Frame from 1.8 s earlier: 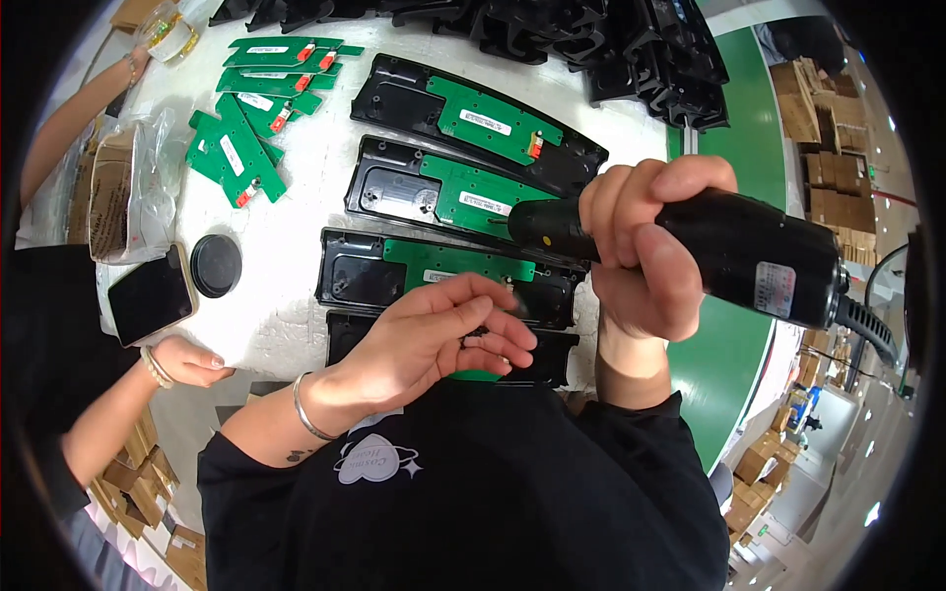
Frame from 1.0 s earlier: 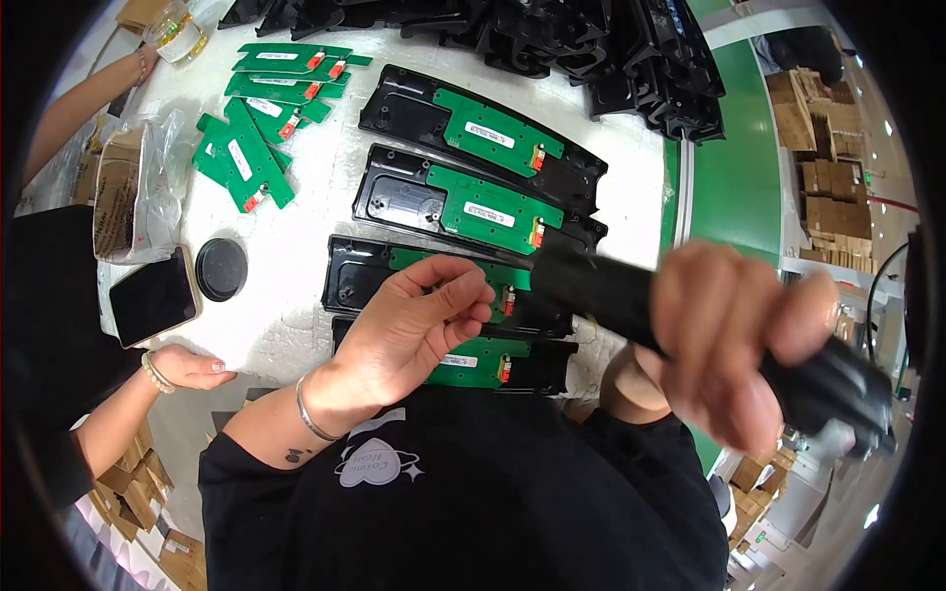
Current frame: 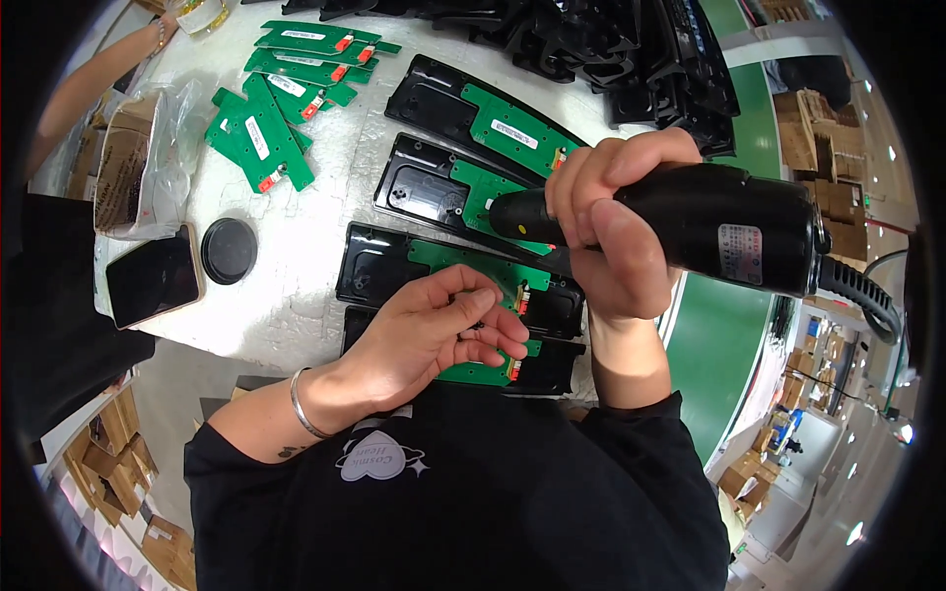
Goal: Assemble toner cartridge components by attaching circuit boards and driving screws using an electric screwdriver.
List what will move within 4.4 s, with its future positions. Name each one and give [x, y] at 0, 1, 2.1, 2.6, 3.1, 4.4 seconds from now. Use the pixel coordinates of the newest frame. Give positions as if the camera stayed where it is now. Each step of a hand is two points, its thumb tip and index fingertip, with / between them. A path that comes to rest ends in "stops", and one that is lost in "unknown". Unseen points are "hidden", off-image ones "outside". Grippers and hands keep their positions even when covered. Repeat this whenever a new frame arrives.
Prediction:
black electric screwdriver: [673, 222] [722, 374] [687, 162] [737, 352] [694, 153] [724, 283]
handful of small black screws: [473, 328] hidden hidden hidden [487, 312] [471, 276]
left hand: [486, 291]/[509, 303] [477, 256]/[505, 262] [489, 258]/[508, 254] [486, 235]/[514, 248] [489, 274]/[525, 275] [468, 217]/[514, 237]
right hand: [604, 202]/[625, 152] [754, 487]/[814, 429] [624, 154]/[628, 112] [760, 459]/[834, 390] [636, 129]/[652, 91] [724, 298]/[777, 220]

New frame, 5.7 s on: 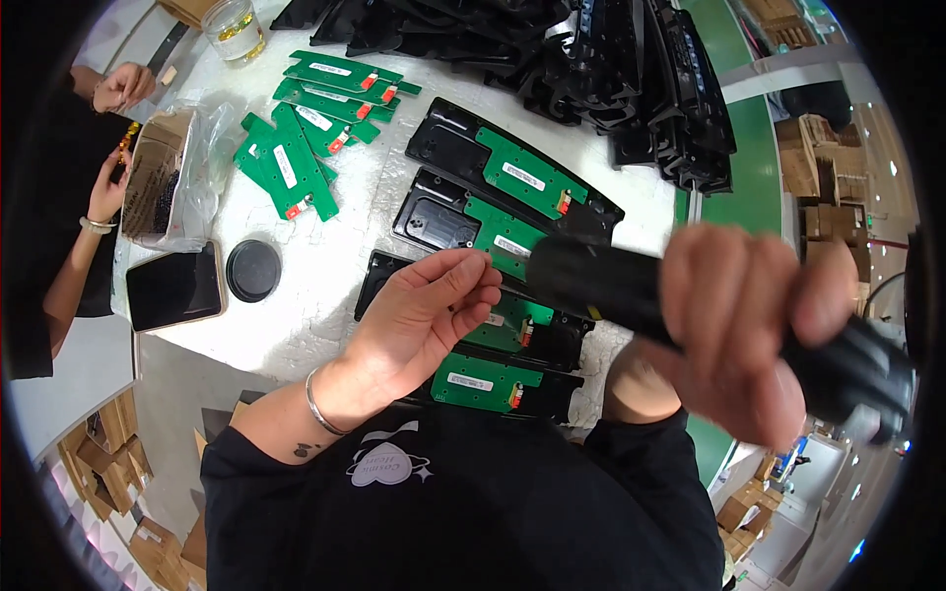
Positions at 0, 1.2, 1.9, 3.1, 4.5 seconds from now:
black electric screwdriver: [717, 322] [703, 291] [733, 401] [696, 219] [758, 388]
left hand: [461, 262]/[483, 257] [518, 327]/[532, 318] [522, 296]/[539, 296] [524, 306]/[538, 306] [545, 271]/[567, 297]
right hand: [743, 380]/[797, 296] [658, 279]/[681, 245] [759, 466]/[797, 423] [641, 204]/[655, 181] [771, 400]/[793, 351]

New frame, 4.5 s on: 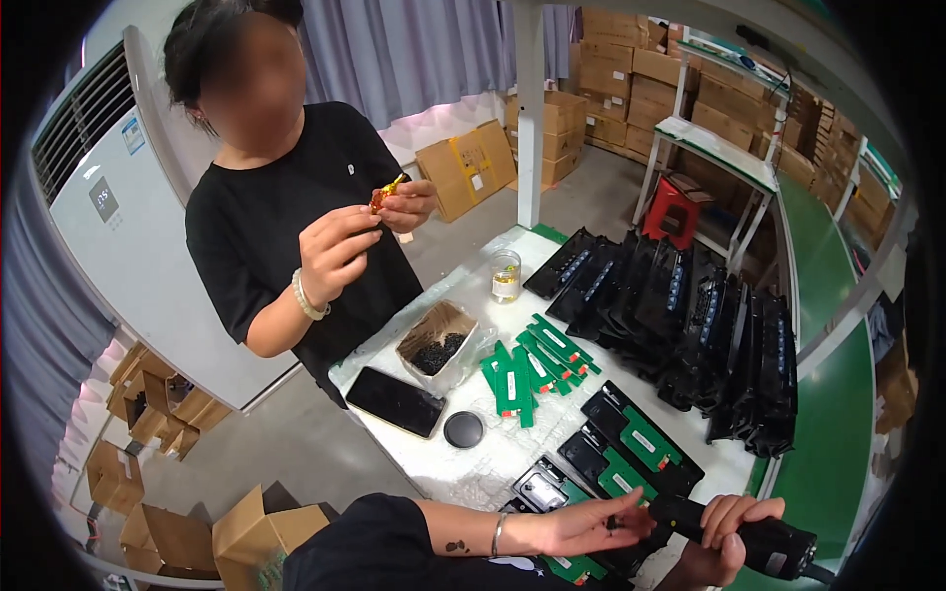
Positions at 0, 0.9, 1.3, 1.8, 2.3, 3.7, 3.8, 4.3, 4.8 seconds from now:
black electric screwdriver: [732, 533] [740, 526] [745, 533] [755, 516] [752, 494] [670, 567] [679, 551] [681, 527] [675, 565]
handful of small black screws: [613, 523] hidden hidden hidden hidden [582, 563] [577, 567] [556, 552] hidden
left hand: [636, 495]/[644, 518] [617, 530]/[631, 540] [622, 531]/[626, 541] [613, 507]/[619, 517] [614, 503]/[618, 511] [596, 539]/[611, 557] [592, 545]/[606, 564] [580, 554]/[584, 566] [587, 534]/[597, 539]
right hand: [740, 540]/[759, 511] [747, 517]/[763, 499] [747, 521]/[765, 502] [740, 501]/[757, 482] [727, 486]/[740, 466] [668, 584]/[700, 559] [669, 549]/[693, 522] [654, 518]/[670, 501] [683, 590]/[716, 561]

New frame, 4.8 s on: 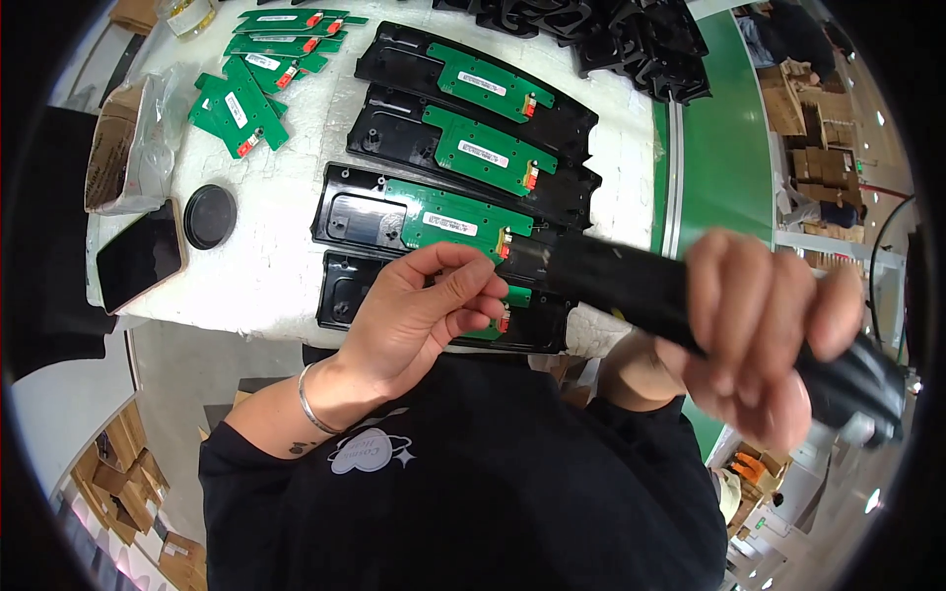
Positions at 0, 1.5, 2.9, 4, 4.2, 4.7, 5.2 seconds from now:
black electric screwdriver: [717, 322] [667, 178] [674, 274] [726, 379] [708, 352] [713, 363] [749, 291]
handful of small black screws: hidden [456, 301] [482, 341] hidden hidden hidden hidden
left hand: [473, 265]/[495, 263] [498, 299]/[511, 302] [487, 308]/[518, 323] [487, 274]/[503, 269] [488, 260]/[504, 252] [483, 232]/[508, 241] [493, 268]/[517, 268]
right hand: [756, 383]/[818, 325] [614, 165]/[622, 124] [631, 277]/[656, 222] [770, 449]/[798, 387] [770, 411]/[787, 353] [762, 403]/[798, 350] [764, 284]/[778, 245]

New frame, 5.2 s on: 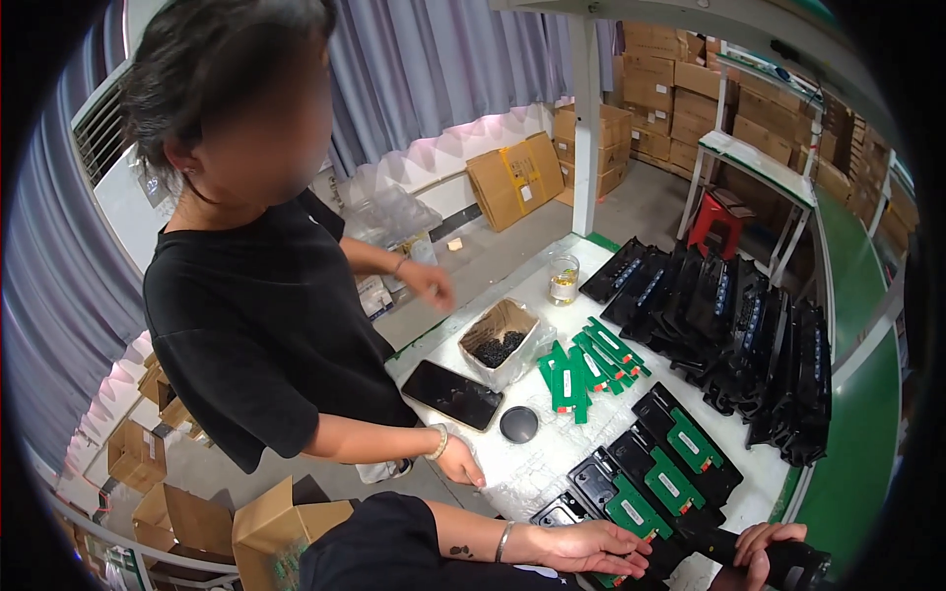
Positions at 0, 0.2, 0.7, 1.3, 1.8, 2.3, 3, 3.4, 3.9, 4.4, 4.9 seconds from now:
black electric screwdriver: [757, 556] [766, 553] [771, 552] [770, 544] [765, 562] [756, 546] [753, 534] [735, 564] [715, 566] [715, 501] [700, 485]
left hand: [636, 543]/[647, 552] [635, 544]/[637, 558] [631, 539]/[637, 545] [635, 534]/[645, 536] [630, 537]/[640, 537] [626, 505]/[634, 510] [644, 485]/[650, 487] [643, 518]/[650, 522] [627, 529]/[633, 537] [614, 540]/[630, 554] [616, 532]/[627, 534]
right hand: [766, 550]/[783, 531] [771, 545]/[786, 530] [771, 544]/[786, 526] [773, 535]/[785, 522] [764, 549]/[783, 529] [747, 539]/[762, 514] [713, 523]/[728, 513] outside/[781, 569] outside/[760, 572] [699, 491]/[712, 465] [663, 479]/[685, 464]

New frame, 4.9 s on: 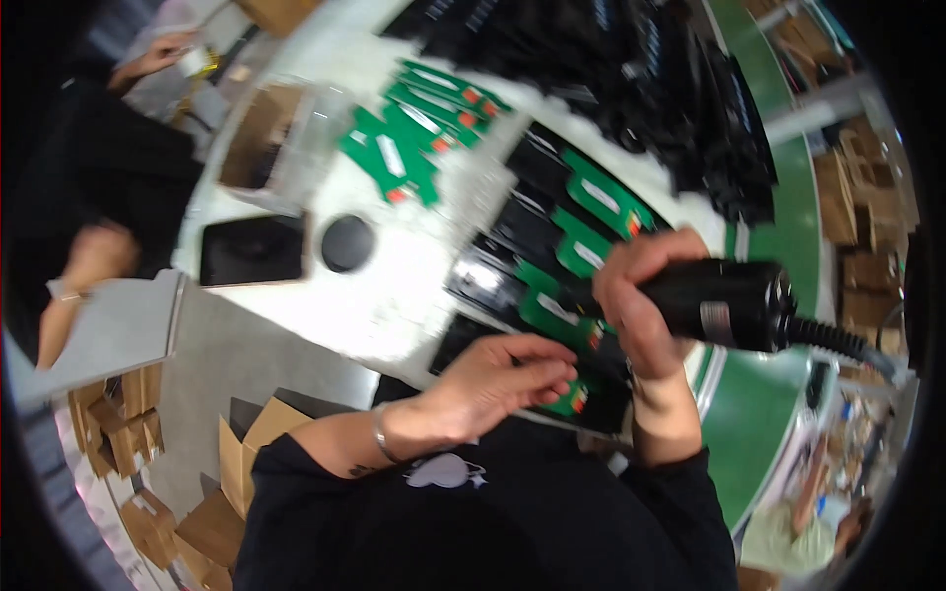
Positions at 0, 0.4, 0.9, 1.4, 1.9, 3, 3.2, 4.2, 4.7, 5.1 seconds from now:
black electric screwdriver: [680, 300] [768, 401] [756, 460] [728, 305] [707, 257] [722, 434] [716, 431] [695, 375] [708, 448] [691, 388]
left hand: [557, 364]/[571, 356] [548, 316]/[561, 311] [565, 325]/[572, 342] [552, 364]/[577, 365] [554, 374]/[569, 371] [560, 340]/[569, 355] [566, 344]/[583, 357] [544, 374]/[561, 366] [545, 361]/[564, 359] [552, 362]/[580, 373]
right hand: [613, 289]/[645, 263] [762, 412]/[782, 361] [750, 488]/[794, 441] [685, 283]/[702, 246] [643, 252]/[654, 231] [765, 503]/[804, 462] [749, 495]/[793, 448] [634, 359]/[661, 326] [737, 527]/[784, 484] [690, 411]/[717, 358]

